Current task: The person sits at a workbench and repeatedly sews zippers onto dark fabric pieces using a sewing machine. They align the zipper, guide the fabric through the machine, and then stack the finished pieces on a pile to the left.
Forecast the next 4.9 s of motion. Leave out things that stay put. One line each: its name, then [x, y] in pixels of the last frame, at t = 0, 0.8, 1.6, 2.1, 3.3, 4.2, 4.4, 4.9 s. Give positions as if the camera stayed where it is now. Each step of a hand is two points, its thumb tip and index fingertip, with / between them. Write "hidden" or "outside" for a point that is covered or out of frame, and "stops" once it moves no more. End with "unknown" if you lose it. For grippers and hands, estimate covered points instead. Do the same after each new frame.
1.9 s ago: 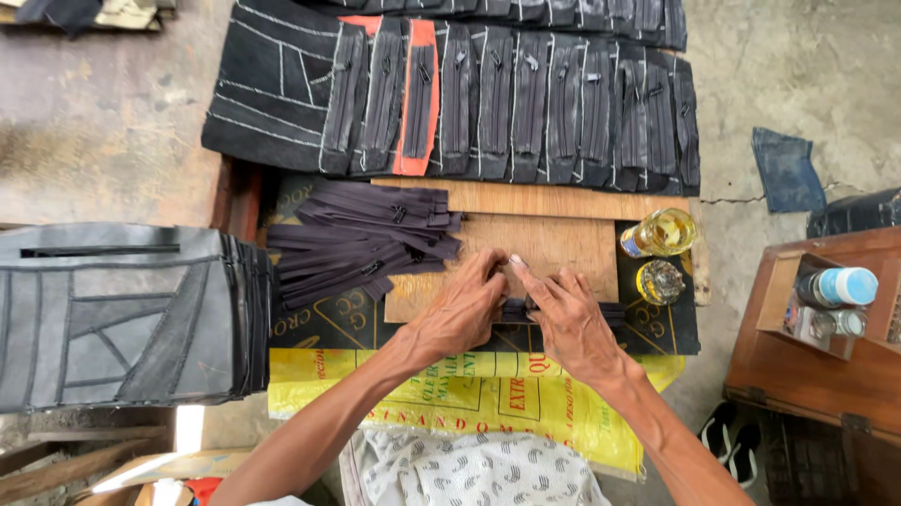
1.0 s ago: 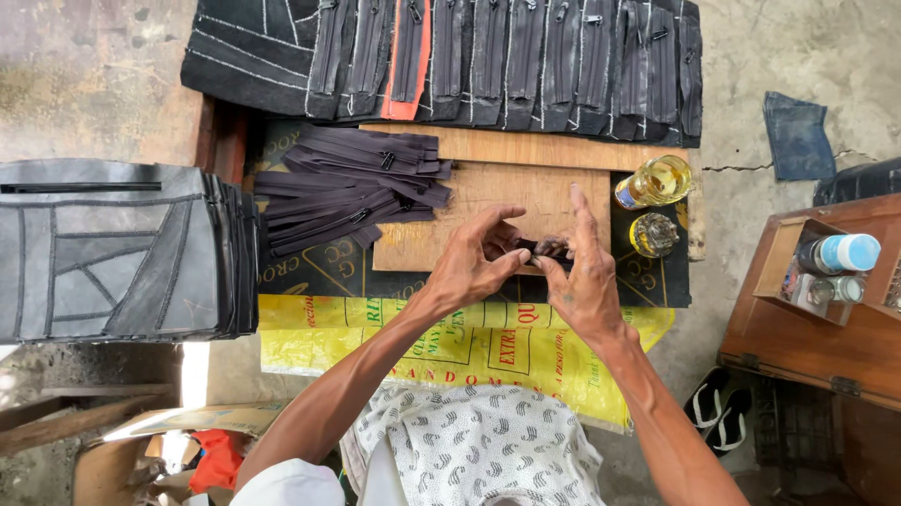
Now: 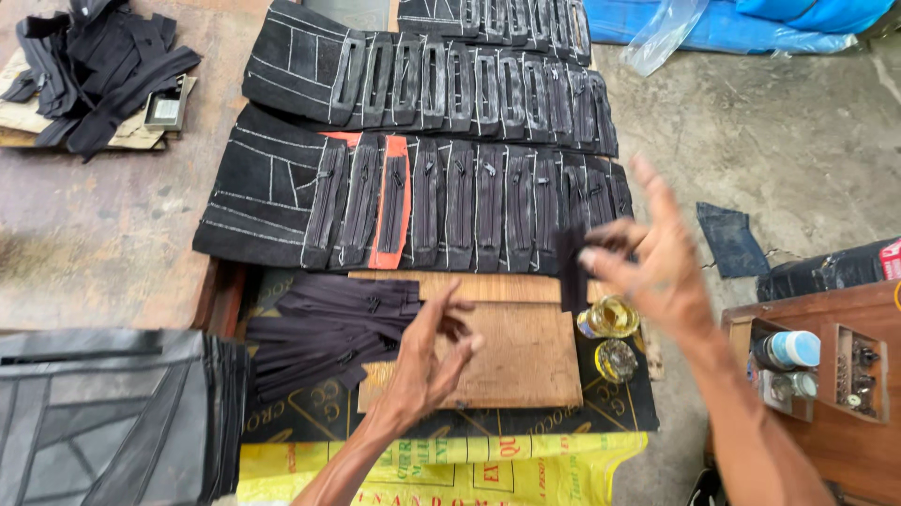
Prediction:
dark purple zipper: [572, 267] [549, 110] [531, 113] [531, 113] hidden hidden hidden hidden
dark purple zipper: hidden hidden hidden hidden [376, 379] [517, 397] [520, 388] [543, 387]
left hand: [479, 342]/[458, 280] [469, 420]/[468, 399] [468, 404]/[468, 389] [446, 366]/[428, 381] [327, 405]/[328, 381] [509, 382]/[524, 380] [527, 385]/[531, 389] [543, 391]/[546, 396]
right hand: [588, 256]/[642, 159] [567, 93]/[592, 60] [578, 83]/[586, 51] unknown

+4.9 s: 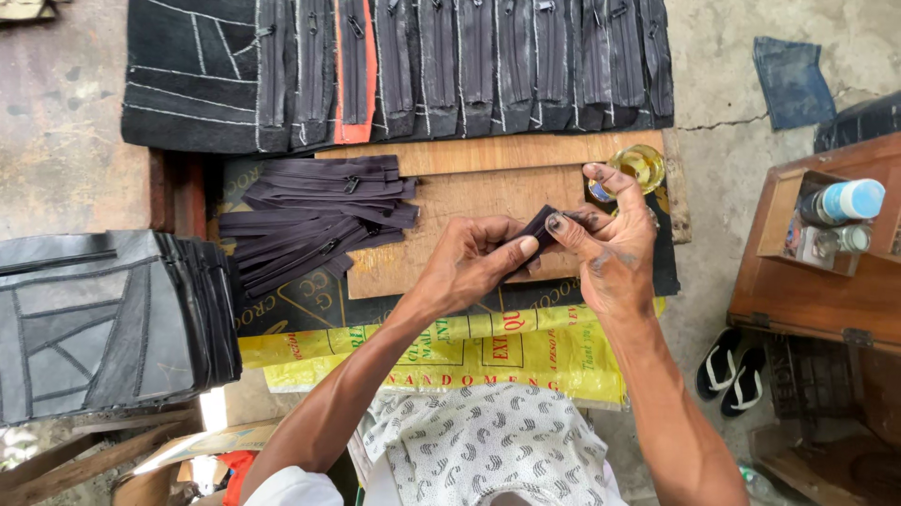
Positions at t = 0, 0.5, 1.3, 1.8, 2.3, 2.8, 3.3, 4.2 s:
dark purple zipper: [532, 239] [550, 261] [548, 260] [531, 263] stops
left hand: [531, 243]/[537, 250] [556, 256]/[551, 262] [551, 259]/[547, 256] [489, 268]/[481, 269] [481, 271]/[468, 273] [482, 272]/[466, 271] [484, 277]/[465, 270] [481, 277]/[462, 258]
right hand: [558, 219]/[593, 169] [631, 275]/[657, 250] [593, 280]/[610, 246] [575, 271]/[604, 241] [560, 272]/[598, 239] [530, 280]/[595, 233] [531, 295]/[529, 265] [522, 306]/[506, 277]

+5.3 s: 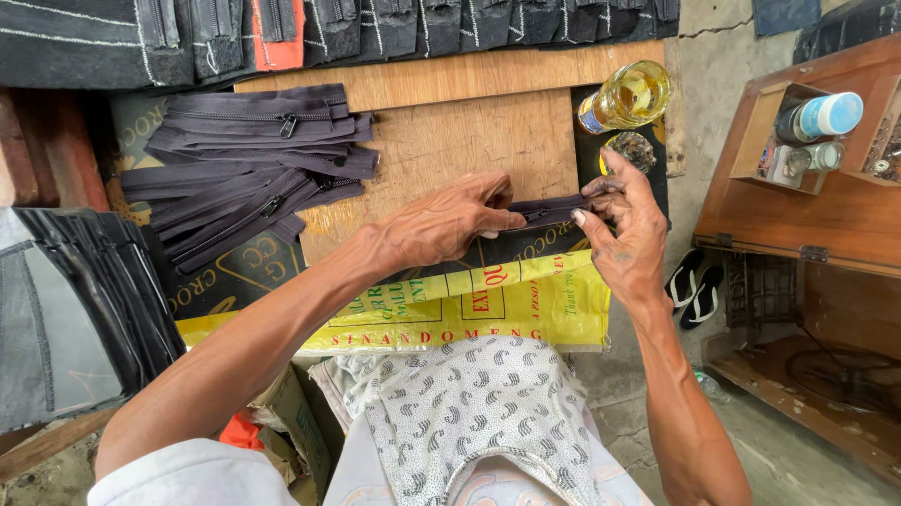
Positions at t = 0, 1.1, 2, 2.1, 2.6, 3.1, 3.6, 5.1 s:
dark purple zipper: [528, 214] [519, 214] [519, 215] [519, 215] [507, 216] stops
left hand: [473, 237]/[526, 220] [483, 238]/[532, 222] [494, 242]/[544, 228] [497, 242]/[546, 227] [441, 213]/[492, 170] [441, 220]/[480, 160] [441, 218]/[482, 156] [428, 210]/[481, 157]
right hand: [576, 213]/[607, 153] [576, 220]/[606, 175] [581, 224]/[583, 194] [590, 229]/[599, 192] [606, 242]/[603, 195] [682, 139]/[649, 97] [693, 120]/[652, 92] [555, 297]/[582, 214]

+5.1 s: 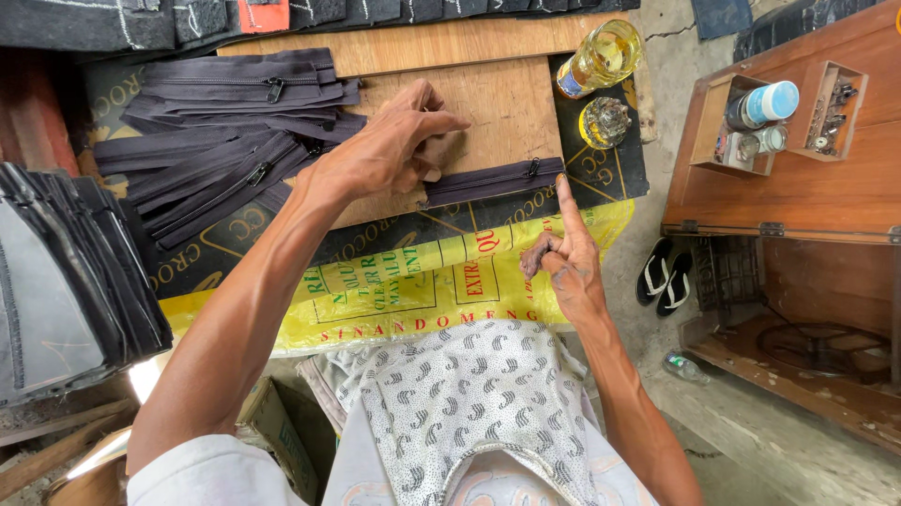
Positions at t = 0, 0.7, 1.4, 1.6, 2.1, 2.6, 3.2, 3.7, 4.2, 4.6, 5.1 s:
right hand: [545, 261]/[564, 179] [517, 278]/[516, 188] [477, 281]/[446, 204] [470, 284]/[435, 204] [466, 280]/[437, 205] [478, 265]/[434, 207] [670, 96]/[633, 68] [675, 85]/[644, 96] [575, 198]/[557, 171] [584, 205]/[561, 178] [585, 211]/[557, 170]

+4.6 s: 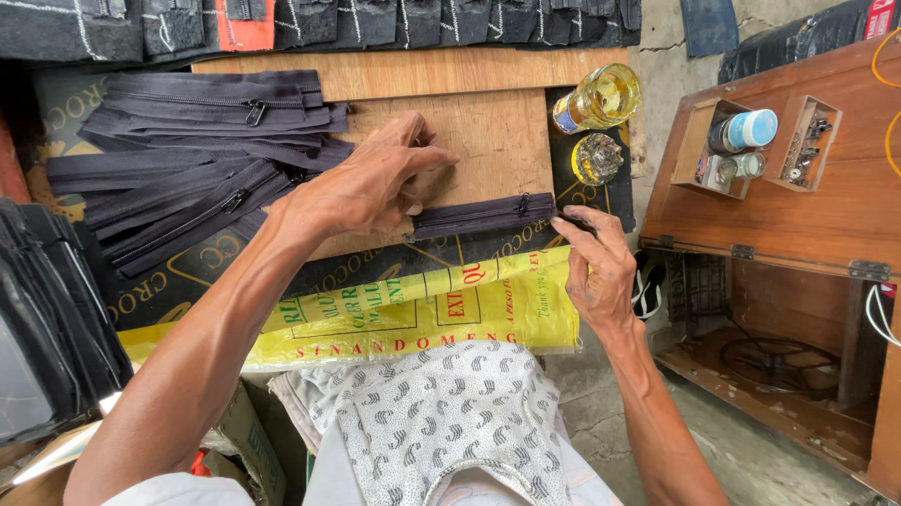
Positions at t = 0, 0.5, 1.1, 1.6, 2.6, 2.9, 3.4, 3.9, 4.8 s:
left hand: [406, 215]/[452, 159] [407, 215]/[452, 159] [404, 215]/[452, 159] [404, 213]/[452, 159] [398, 211]/[448, 156] [399, 212]/[445, 156] [400, 211]/[447, 157] [387, 210]/[443, 157] [399, 211]/[442, 159]
right hand: [578, 240]/[557, 214] [577, 245]/[553, 204] [578, 253]/[552, 207] [584, 255]/[559, 212] [641, 142]/[602, 102] [666, 118]/[624, 108] [673, 107]/[637, 111] [531, 296]/[548, 220] [481, 314]/[478, 224]

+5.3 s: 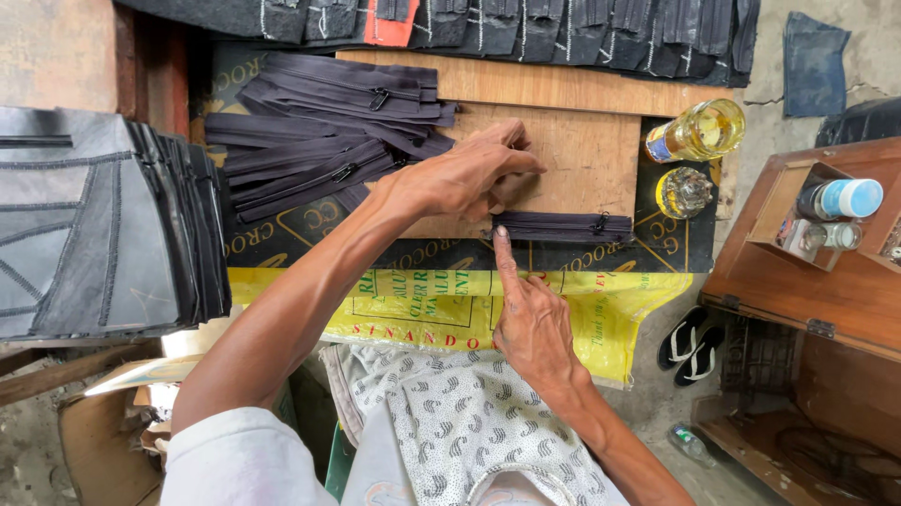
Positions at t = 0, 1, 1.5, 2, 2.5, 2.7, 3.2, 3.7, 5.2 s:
dark purple zipper: [562, 228] [562, 228] [554, 218] [552, 221] [553, 224] [556, 225] [550, 184] [555, 209] [556, 224]
left hand: [488, 206]/[537, 170] [484, 215]/[512, 190] [481, 212]/[491, 205] [477, 216]/[494, 205] [501, 214]/[506, 197] [512, 228]/[520, 208] [446, 147]/[460, 98] [483, 214]/[488, 202] [485, 233]/[540, 234]
right hand: [510, 317]/[507, 230] [552, 294]/[531, 248] [646, 240]/[641, 183] [637, 241]/[631, 181] [599, 220]/[607, 159] [567, 233]/[571, 146] [579, 185]/[671, 83] [585, 214]/[657, 156] [615, 228]/[678, 178]

